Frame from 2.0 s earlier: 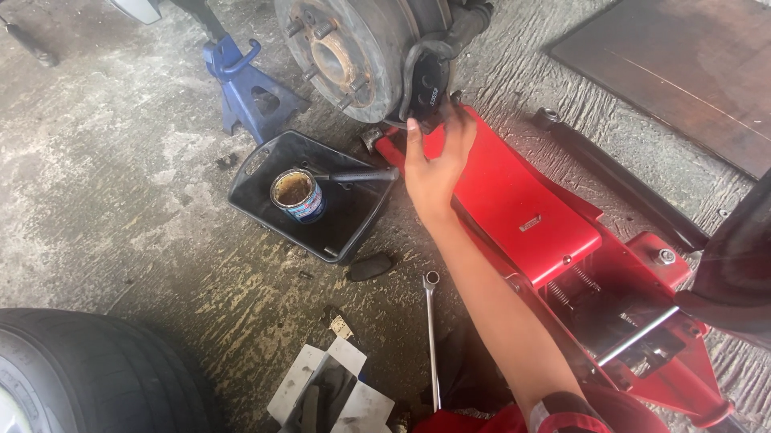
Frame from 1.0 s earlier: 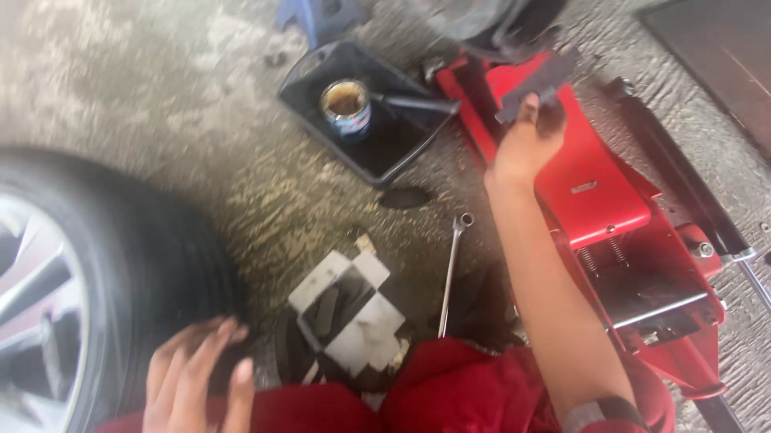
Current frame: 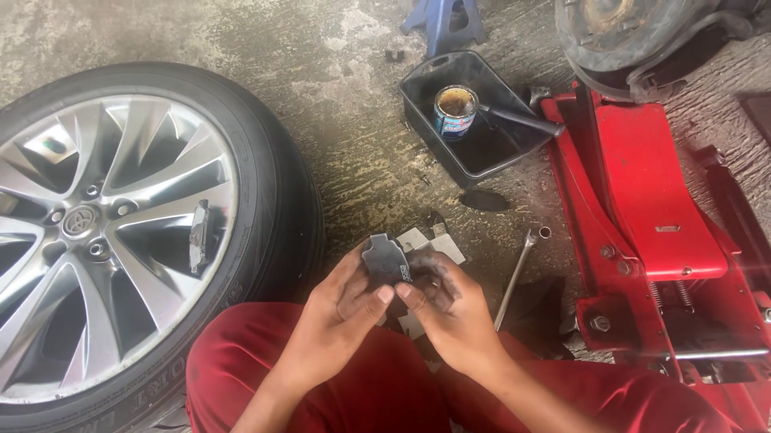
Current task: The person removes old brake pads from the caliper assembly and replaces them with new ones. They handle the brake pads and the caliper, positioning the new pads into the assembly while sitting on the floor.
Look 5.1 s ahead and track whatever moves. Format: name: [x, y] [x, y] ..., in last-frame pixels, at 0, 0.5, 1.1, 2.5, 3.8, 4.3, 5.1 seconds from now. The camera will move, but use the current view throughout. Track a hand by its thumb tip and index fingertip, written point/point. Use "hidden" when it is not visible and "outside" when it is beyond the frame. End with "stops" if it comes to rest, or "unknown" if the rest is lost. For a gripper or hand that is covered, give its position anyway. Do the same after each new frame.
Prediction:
dark brake pad with grey shim: [388, 269] [313, 251] [308, 258] [312, 261] [314, 270] [298, 276] [319, 281]
brake pad with light grey back: hidden [408, 274] [399, 267] [495, 245] [525, 294] [574, 380] [488, 253]
left hand: [389, 292]/[384, 243] [300, 247]/[317, 224] [283, 240]/[315, 225] [276, 239]/[318, 228] [289, 257]/[307, 257] [274, 259]/[293, 265] [303, 260]/[322, 250]
right hand: [404, 292]/[405, 266] [434, 260]/[436, 245] [390, 278]/[411, 255] [516, 205]/[472, 222] [547, 240]/[496, 262] [594, 282]/[513, 281] [474, 248]/[493, 250]

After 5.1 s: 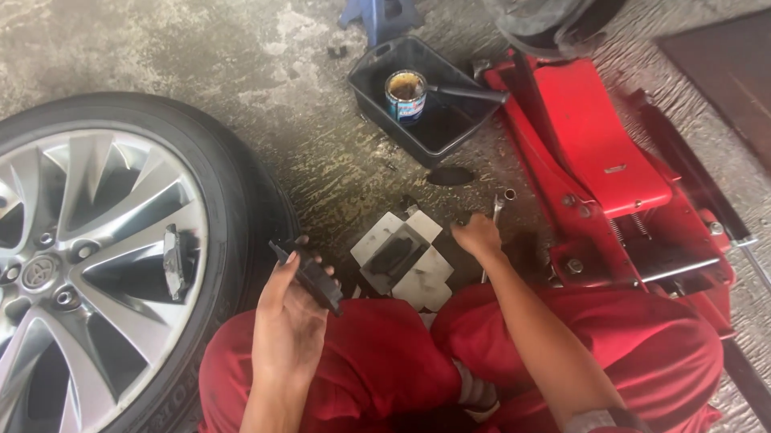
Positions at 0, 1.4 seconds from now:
dark brake pad with grey shim: [307, 277] [315, 251]
left hand: [288, 259]/[304, 246] [300, 235]/[314, 223]
right hand: [451, 223]/[470, 222] [415, 257]/[419, 241]

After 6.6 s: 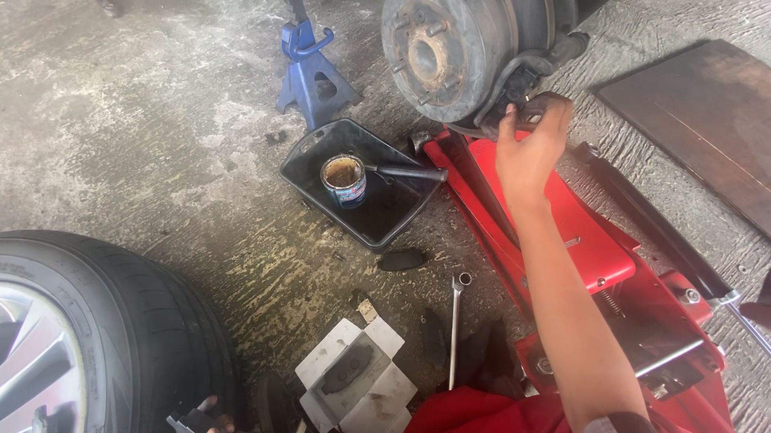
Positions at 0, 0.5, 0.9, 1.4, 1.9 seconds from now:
dark brake pad with metal clip: [516, 115] [516, 111] [514, 101] stops

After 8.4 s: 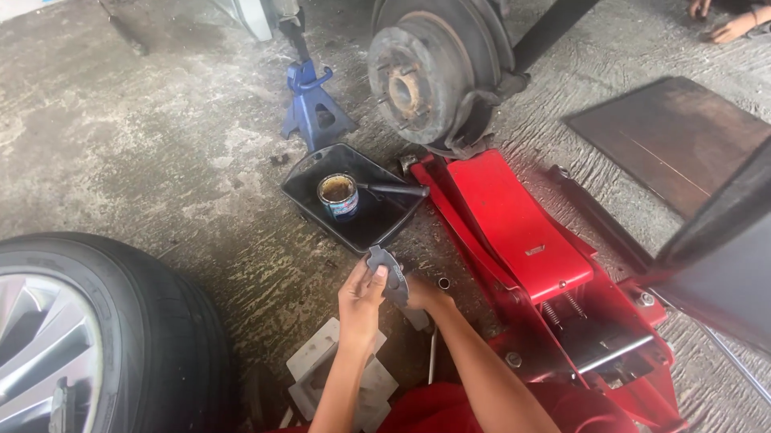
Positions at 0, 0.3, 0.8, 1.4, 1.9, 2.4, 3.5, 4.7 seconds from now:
dark brake pad with grey shim: [388, 273] [366, 268] [397, 213] [486, 133] [478, 126] [478, 125] [476, 122] [483, 121]
left hand: [383, 269]/[384, 252] [358, 266]/[360, 252] [346, 263]/[320, 241] [335, 260]/[327, 249] [337, 260]/[333, 248] [339, 261]/[334, 249] [345, 262]/[339, 250] [349, 259]/[344, 247]
right hand: [390, 296]/[397, 289] [395, 273]/[388, 263] [394, 232]/[395, 219] [489, 139]/[493, 135] [475, 137]/[484, 131] [477, 135]/[488, 128] [482, 114]/[495, 109] [469, 133]/[490, 120]

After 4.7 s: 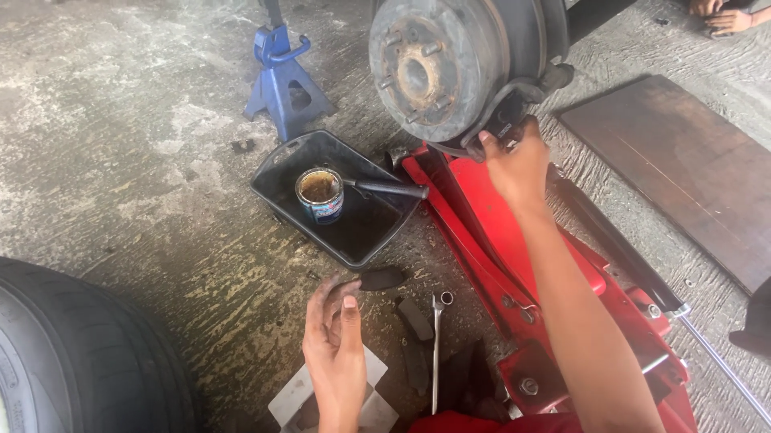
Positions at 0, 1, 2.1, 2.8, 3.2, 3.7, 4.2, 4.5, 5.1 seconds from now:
dark brake pad with metal clip: [414, 319] [414, 319] [414, 319] [414, 319] [414, 319] [414, 319] [414, 319] [416, 291] [436, 314]
left hand: [349, 297]/[339, 277] [358, 304]/[343, 283] [363, 298]/[347, 279] [353, 304]/[335, 284] [351, 303]/[333, 283] [357, 301]/[342, 281] [340, 289]/[338, 278] [330, 290]/[326, 281] [398, 291]/[405, 272]
right hand: [486, 137]/[510, 123] [500, 121]/[511, 109] [464, 158]/[510, 139] [532, 157]/[531, 135] [509, 153]/[507, 140] [502, 159]/[503, 139] [413, 266]/[412, 258] [404, 295]/[404, 273] [430, 289]/[414, 278]

